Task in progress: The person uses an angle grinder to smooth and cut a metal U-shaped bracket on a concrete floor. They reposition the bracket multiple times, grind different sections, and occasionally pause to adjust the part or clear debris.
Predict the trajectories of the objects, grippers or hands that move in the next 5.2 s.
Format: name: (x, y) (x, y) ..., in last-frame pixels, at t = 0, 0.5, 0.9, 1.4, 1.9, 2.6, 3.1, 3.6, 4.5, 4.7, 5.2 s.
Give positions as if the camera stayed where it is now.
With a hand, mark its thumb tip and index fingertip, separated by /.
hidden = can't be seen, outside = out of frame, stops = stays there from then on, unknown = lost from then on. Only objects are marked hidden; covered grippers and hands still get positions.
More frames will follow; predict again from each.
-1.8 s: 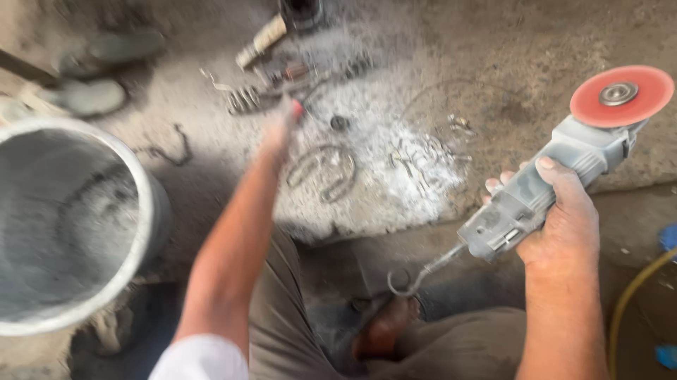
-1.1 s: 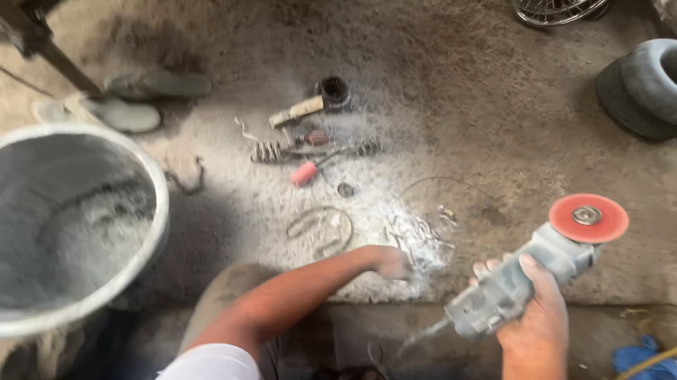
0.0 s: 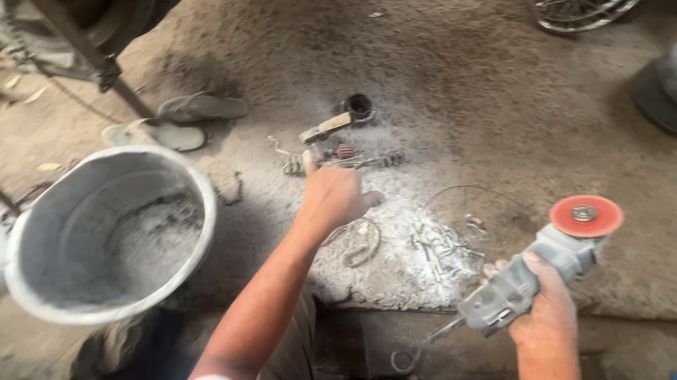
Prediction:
grey angle grinder with red disc: (540, 268) (534, 269) (530, 270) (528, 270) (528, 267) (526, 265) (526, 266) (527, 264) (561, 263) (564, 267) (558, 268)
left hand: (372, 206)/(352, 200) (373, 276)/(364, 269) (366, 273)/(359, 270) (378, 268)/(360, 259) (398, 273)/(369, 254) (382, 251)/(353, 244) (427, 266)/(398, 217) (389, 255)/(362, 223) (343, 206)/(353, 215) (347, 212)/(356, 221) (413, 283)/(390, 255)
right hand: (530, 260)/(524, 257) (525, 258)/(522, 258) (524, 260)/(519, 258) (524, 258)/(517, 257) (514, 259)/(512, 255) (515, 257)/(513, 252) (516, 256)/(515, 252) (516, 255)/(514, 251) (566, 251)/(540, 247) (572, 254)/(549, 250) (560, 252)/(546, 249)

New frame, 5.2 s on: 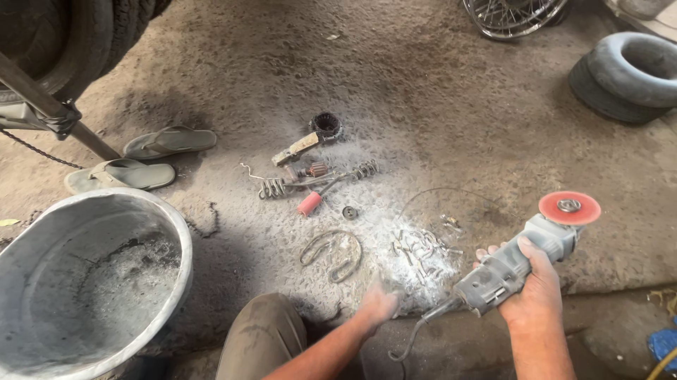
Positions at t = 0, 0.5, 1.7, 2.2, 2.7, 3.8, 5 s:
grey angle grinder with red disc: (525, 258) (530, 260) (531, 250) (521, 253) (518, 254) (514, 256) (508, 256)
left hand: (397, 292)/(373, 267) (423, 270)/(397, 247) (376, 192)/(350, 189) (353, 198)/(331, 195) (351, 192)/(324, 186) (405, 266)/(400, 224) (453, 322)/(468, 307)
right hand: (523, 242)/(512, 241) (527, 246)/(519, 245) (524, 241)/(518, 240) (517, 243)/(510, 242) (512, 243)/(508, 242) (507, 245)/(502, 246) (500, 251)/(489, 244)

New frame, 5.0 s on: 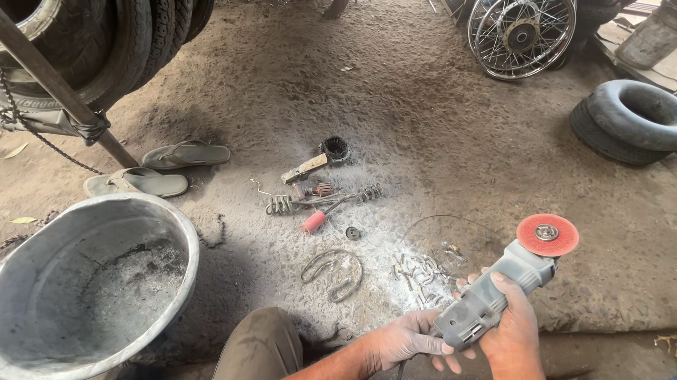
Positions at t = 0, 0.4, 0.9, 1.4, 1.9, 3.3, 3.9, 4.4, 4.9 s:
grey angle grinder with red disc: (506, 285) (496, 278) (494, 255) (490, 272) (482, 274) (442, 300) stops
left hand: (450, 348)/(465, 334) (442, 336)/(458, 322) (444, 312)/(455, 295) (435, 332)/(454, 316) (426, 333)/(450, 317) (405, 362)/(416, 362) (405, 370)/(419, 369) (404, 364)/(415, 365) (408, 362)/(423, 358)
right hand: (498, 280)/(487, 272) (498, 271)/(486, 266) (486, 218)/(475, 218) (484, 263)/(475, 262) (471, 265)/(466, 262) (431, 292)/(431, 293) (435, 299)/(436, 300) (430, 294)/(431, 296) (431, 294)/(431, 296)

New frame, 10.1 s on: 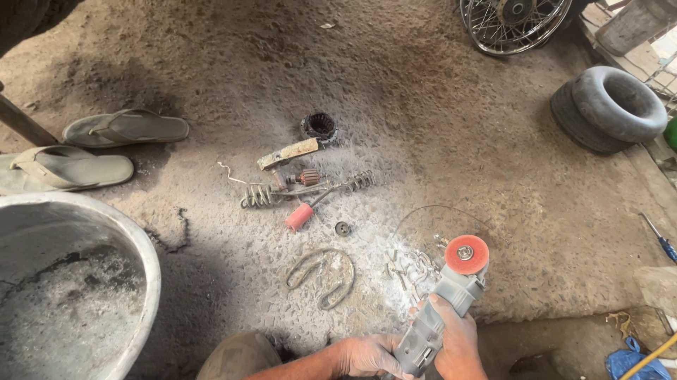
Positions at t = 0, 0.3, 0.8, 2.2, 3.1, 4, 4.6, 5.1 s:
grey angle grinder with red disc: (444, 305) (444, 305) (444, 305) (447, 306) (434, 319) (385, 332) stops
U-shaped bent metal bracket: (322, 277) (322, 277) (322, 277) (322, 277) (324, 281) (344, 276) (348, 278) (352, 280)
left hand: (406, 376)/(420, 364) (409, 377)/(419, 363) (402, 374)/(426, 356) (407, 373)/(420, 358) (303, 292)/(289, 264) (332, 286)/(330, 276) (336, 287)/(334, 272) (337, 289)/(337, 274)
right hand: (434, 299)/(433, 297) (434, 300)/(433, 297) (436, 298)/(434, 297) (437, 300)/(435, 297) (419, 319)/(422, 314) (372, 347)/(378, 340) stops

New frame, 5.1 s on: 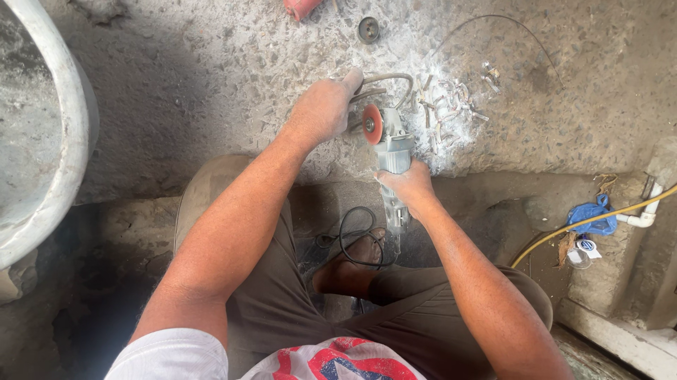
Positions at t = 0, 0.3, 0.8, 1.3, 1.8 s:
grey angle grinder with red disc: (392, 161) (393, 162) (391, 166) (402, 156) (405, 153)
U-shaped bent metal bracket: (374, 98) (374, 98) (375, 97) (367, 52) (376, 39)
left hand: (348, 107)/(351, 87) (349, 108)/(351, 89) (347, 101)/(347, 91) (341, 79)/(332, 68) (351, 72)/(344, 75)
right hand: (378, 175)/(383, 168) (377, 175)/(382, 167) (377, 179)/(382, 169) (384, 169)/(389, 163) (387, 161)/(390, 157)

